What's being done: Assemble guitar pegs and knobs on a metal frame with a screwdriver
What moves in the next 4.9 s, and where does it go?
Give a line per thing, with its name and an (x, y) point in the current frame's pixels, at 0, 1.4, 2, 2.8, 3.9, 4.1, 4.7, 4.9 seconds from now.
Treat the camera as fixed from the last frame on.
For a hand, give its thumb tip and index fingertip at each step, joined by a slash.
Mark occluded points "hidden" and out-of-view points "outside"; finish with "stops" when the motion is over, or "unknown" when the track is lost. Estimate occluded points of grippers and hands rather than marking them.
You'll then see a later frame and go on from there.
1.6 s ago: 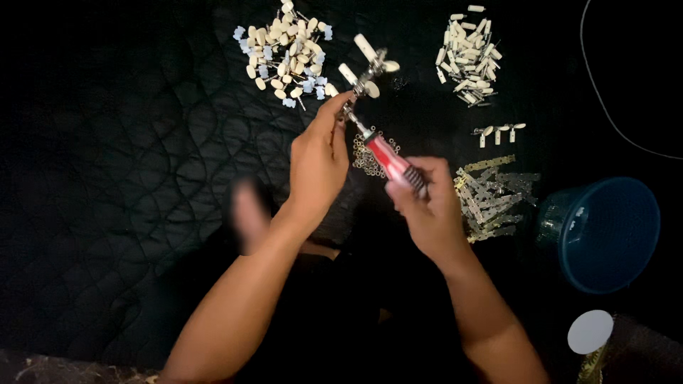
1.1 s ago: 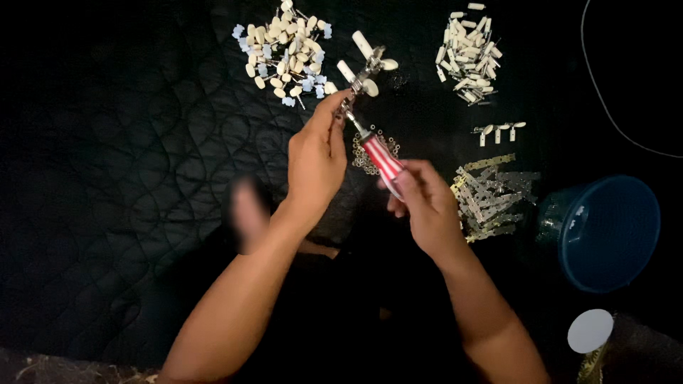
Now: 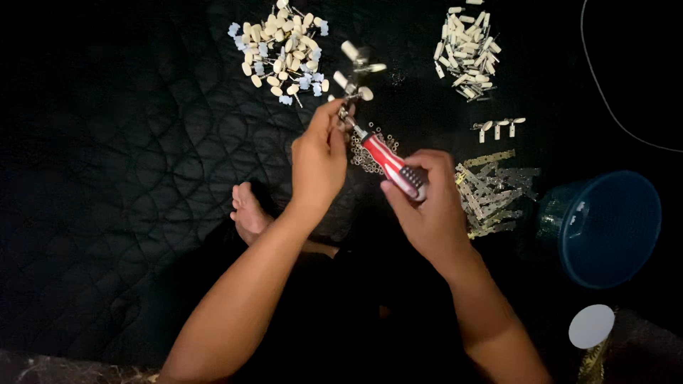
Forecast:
flag-patterned screwdriver: (388, 161) (335, 146) (330, 149) stops
metal guitar tuner frame with white pegs: (353, 84) (330, 124) stops
left hand: (337, 126)/(344, 99) (331, 156)/(335, 143) (328, 157)/(329, 150) (330, 156)/(330, 150) (336, 154)/(335, 147) (331, 155)/(333, 146) stops
right hand: (384, 184)/(411, 161) (337, 149)/(349, 136) (326, 150)/(342, 146) (331, 148)/(341, 136) (323, 159)/(332, 145) (332, 147)/(334, 139) (327, 152)/(341, 141) (328, 145)/(344, 145)

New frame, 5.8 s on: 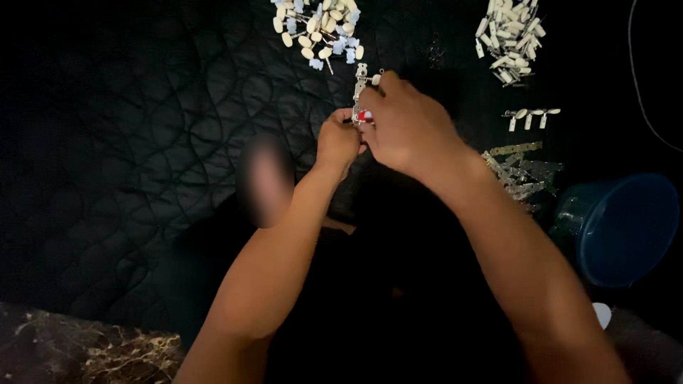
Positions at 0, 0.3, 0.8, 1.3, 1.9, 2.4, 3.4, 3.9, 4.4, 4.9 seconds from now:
right hand: (359, 126)/(369, 108) (371, 114)/(384, 104) (369, 116)/(373, 100) (379, 112)/(390, 107) (365, 118)/(375, 103) (377, 102)/(388, 99) (364, 122)/(374, 116) (372, 105)/(390, 113) (372, 129)/(372, 104) (362, 124)/(372, 115)

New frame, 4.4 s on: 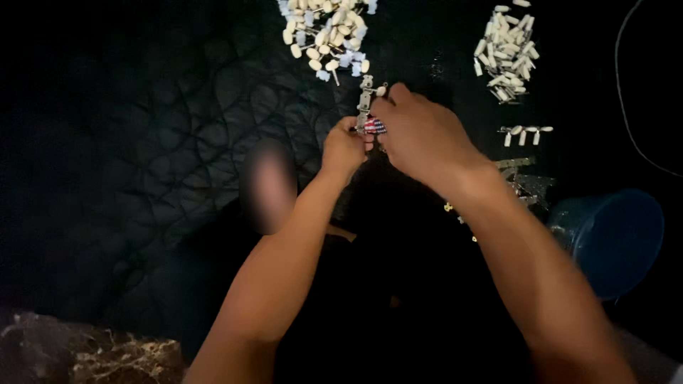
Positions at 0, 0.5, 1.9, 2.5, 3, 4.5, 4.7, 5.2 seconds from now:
flag-patterned screwdriver: (372, 126) (370, 130) (505, 134) (506, 168) (508, 164) (461, 157) (467, 154) (424, 147)
metal guitar tuner frame with white pegs: (365, 103) (371, 104) (423, 69) (456, 115) (463, 117) (447, 73) (452, 75) (390, 105)
left hand: (362, 135)/(365, 126) (365, 134)/(369, 126) (400, 106)/(420, 92) (430, 137)/(452, 134) (438, 141)/(457, 138) (424, 110)/(439, 90) (426, 113)/(441, 90) (376, 128)/(382, 120)
right hand: (380, 139)/(380, 116) (371, 134)/(380, 126) (510, 155)/(506, 136) (464, 156)/(485, 164) (467, 152)/(489, 161) (463, 176)/(470, 153) (468, 174)/(474, 151) (424, 157)/(420, 137)

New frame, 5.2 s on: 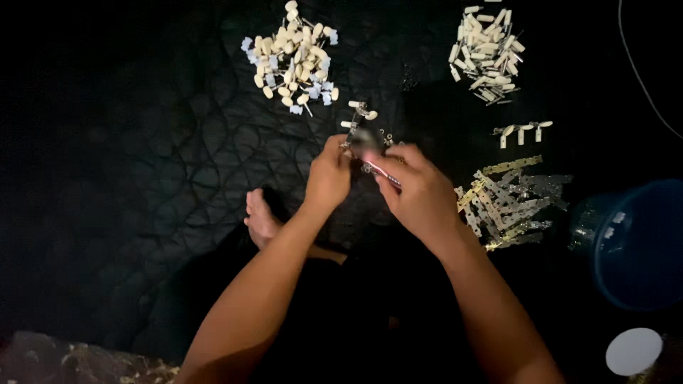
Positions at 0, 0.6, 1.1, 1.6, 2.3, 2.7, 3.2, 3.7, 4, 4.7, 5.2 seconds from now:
flag-patterned screwdriver: (379, 169) (339, 167) (307, 166) (313, 159) (315, 158) (327, 152) (331, 155) (352, 139) (331, 143) (328, 138) (347, 161)
metal guitar tuner frame with white pegs: (355, 127) (337, 127) (346, 124) (340, 126) (337, 126) (337, 127) (337, 127) (340, 126) (342, 121) (341, 121) (337, 126)
left hand: (345, 151)/(351, 141) (335, 153)/(339, 142) (345, 145)/(348, 138) (336, 155)/(341, 142) stops
right hand: (380, 178)/(372, 159) (317, 151)/(335, 145) (298, 177)/(324, 150) (310, 158)/(322, 143) (306, 162)/(333, 151) (334, 157)/(327, 144) (339, 169)/(333, 154) (350, 157)/(335, 133) (328, 157)/(338, 146) (326, 154)/(334, 142) (351, 174)/(352, 150)

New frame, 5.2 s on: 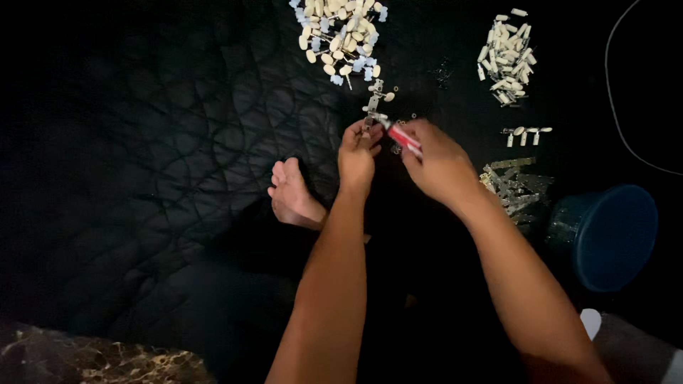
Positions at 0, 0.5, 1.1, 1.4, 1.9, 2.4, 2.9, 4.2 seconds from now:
flag-patterned screwdriver: (402, 138) (399, 150) (395, 150) (392, 139) (381, 121) (381, 122) (383, 111) (381, 118)
right hand: (408, 150)/(408, 128) (400, 159)/(396, 139) (396, 158)/(393, 137) (393, 149)/(392, 126) (385, 120)/(382, 96) (392, 133)/(381, 110) (385, 118)/(391, 81) (399, 115)/(390, 97)

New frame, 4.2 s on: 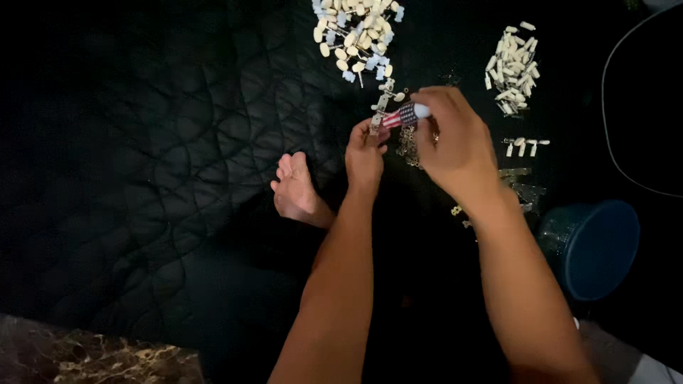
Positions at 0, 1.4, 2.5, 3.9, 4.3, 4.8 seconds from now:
flag-patterned screwdriver: (399, 118) (399, 123) (380, 109) (402, 143) (392, 119) (393, 116)
right hand: (418, 116)/(410, 97) (397, 142)/(411, 115) (380, 132)/(385, 115) (404, 153)/(406, 134) (391, 117)/(396, 91) (398, 124)/(399, 99)

